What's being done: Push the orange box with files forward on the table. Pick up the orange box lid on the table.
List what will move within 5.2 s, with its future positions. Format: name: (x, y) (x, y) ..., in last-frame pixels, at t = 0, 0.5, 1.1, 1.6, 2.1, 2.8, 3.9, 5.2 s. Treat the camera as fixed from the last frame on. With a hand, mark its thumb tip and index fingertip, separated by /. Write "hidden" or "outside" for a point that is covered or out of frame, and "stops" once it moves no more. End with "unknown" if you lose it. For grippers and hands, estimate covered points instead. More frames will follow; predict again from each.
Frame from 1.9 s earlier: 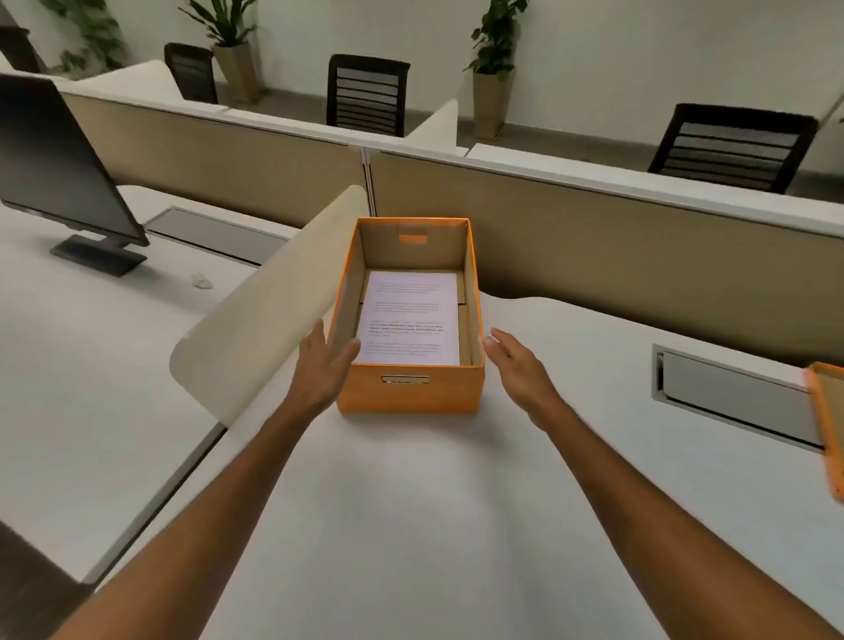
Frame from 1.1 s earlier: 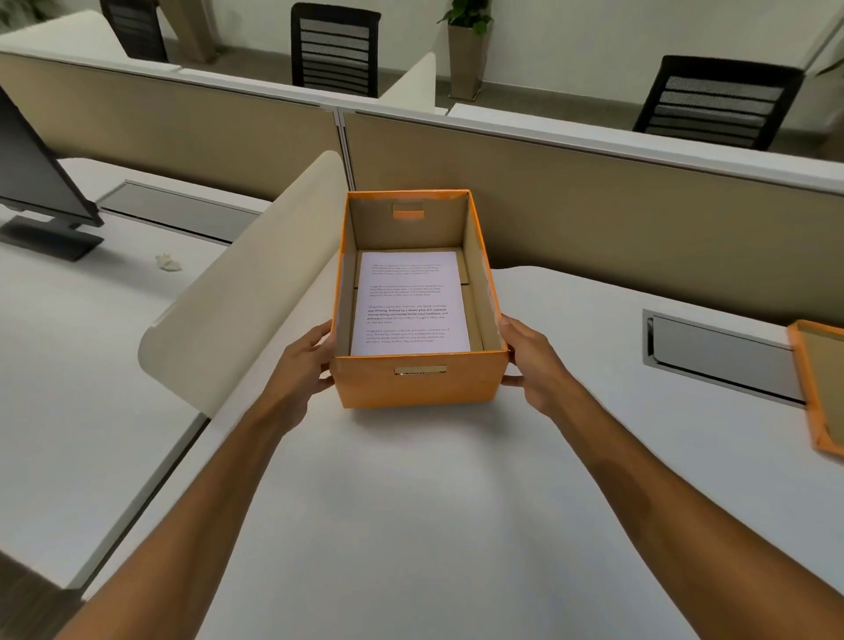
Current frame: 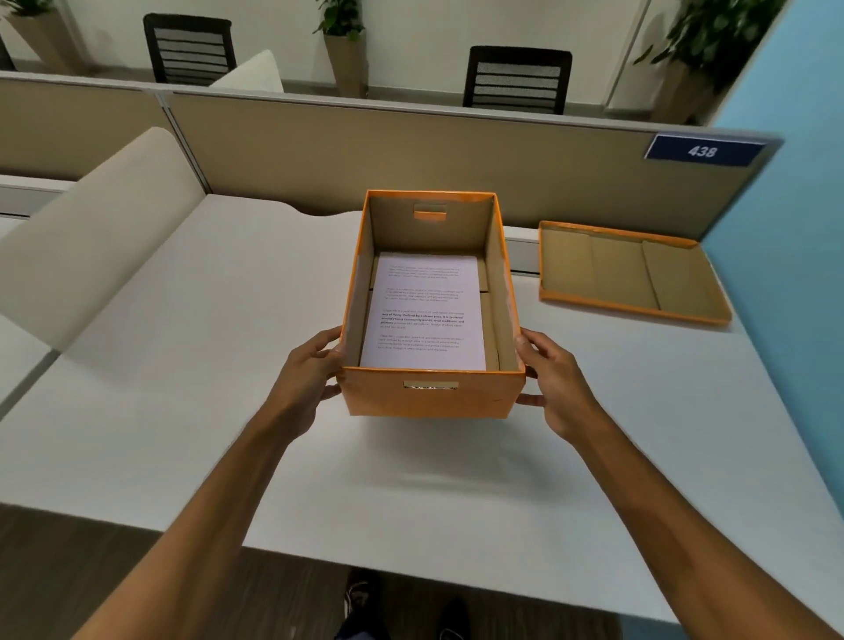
orange cardboard box with files: (430, 310) (458, 359) (458, 386) (441, 379) stops
orange box lid: (630, 272) (630, 272) (630, 272) (630, 272) (630, 272) (630, 272) (597, 280) (612, 164)
left hand: (347, 338)/(353, 325) (370, 396)/(376, 379) (363, 432)/(364, 412) (445, 415)/(444, 378) (606, 357)/(598, 331) (603, 298)/(584, 312) (610, 288)/(593, 281) (642, 245)/(593, 237)
right hand: (520, 335)/(512, 326) (552, 413)/(540, 400) (548, 455)/(539, 440) (591, 442)/(584, 435) (677, 382)/(667, 379) (692, 309)/(686, 318) (702, 314)/(706, 304) (688, 293)/(709, 291)

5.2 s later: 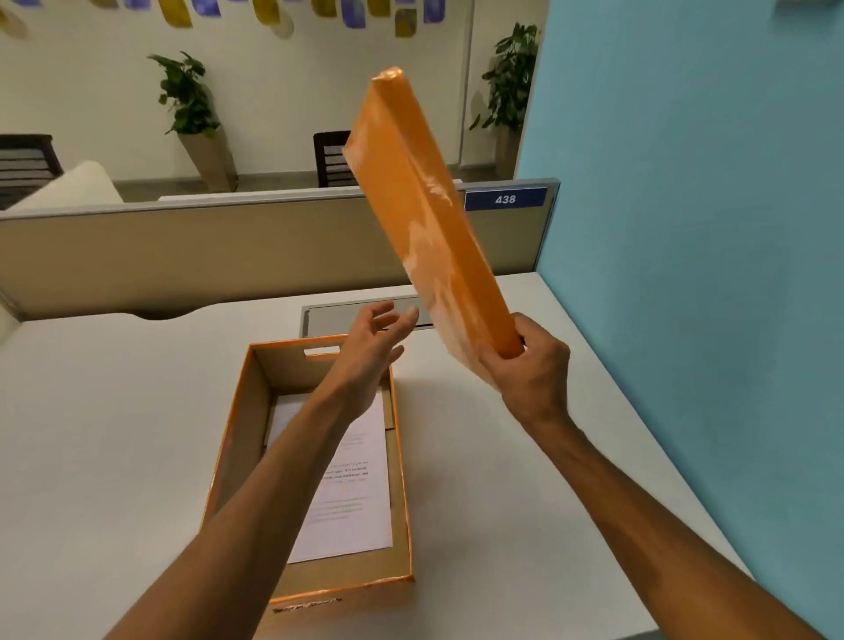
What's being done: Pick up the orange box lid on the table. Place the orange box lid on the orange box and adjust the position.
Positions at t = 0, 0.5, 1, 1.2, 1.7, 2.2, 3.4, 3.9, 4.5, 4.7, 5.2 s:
orange cardboard box with files: (320, 475) (320, 475) (320, 475) (320, 475) (320, 475) (320, 475) (320, 475) (320, 475) (320, 475) (345, 612) (305, 583)
orange box lid: (429, 224) (428, 240) (346, 330) (314, 389) (314, 450) (320, 441) (333, 446) (334, 451) (328, 456) (326, 448) (270, 431)
left hand: (418, 304)/(397, 300) (330, 327)/(328, 316) (252, 402)/(241, 397) (195, 460)/(199, 457) (191, 534)/(201, 529) (206, 522)/(207, 513) (232, 383)/(246, 399) (237, 388)/(245, 400) (227, 464)/(222, 448) (223, 461)/(216, 440) (167, 459)/(157, 440)
right hand: (473, 335)/(492, 328) (499, 304)/(526, 274) (426, 354)/(444, 335) (390, 406)/(411, 384) (380, 478)/(403, 454) (386, 468)/(399, 449) (377, 352)/(384, 358) (379, 353)/(380, 360) (385, 427)/(392, 419) (390, 429)/(394, 421) (332, 407)/(335, 400)

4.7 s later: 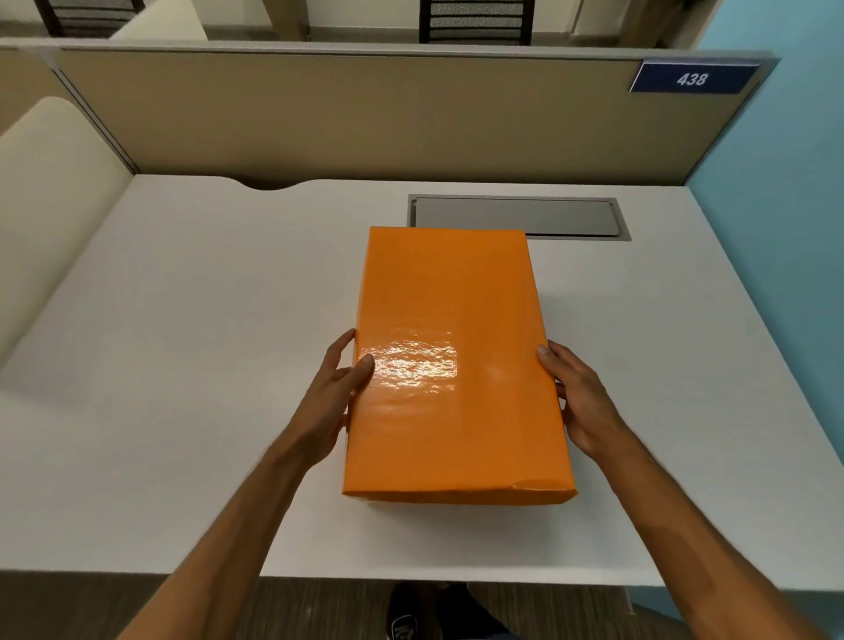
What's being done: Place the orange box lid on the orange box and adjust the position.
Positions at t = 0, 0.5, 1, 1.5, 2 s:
orange cardboard box with files: (456, 501) (415, 468) (239, 384) (119, 300) (103, 278)
orange box lid: (454, 354) (395, 327) (231, 261) (124, 197) (118, 186)
left hand: (371, 353)/(354, 329) (315, 341)/(299, 319) (157, 274)/(142, 250) (61, 207)/(59, 187) (55, 181)/(60, 170)
right hand: (541, 350)/(535, 340) (479, 315)/(474, 307) (309, 247)/(312, 244) (172, 189)/(207, 188) (164, 177)/(197, 179)

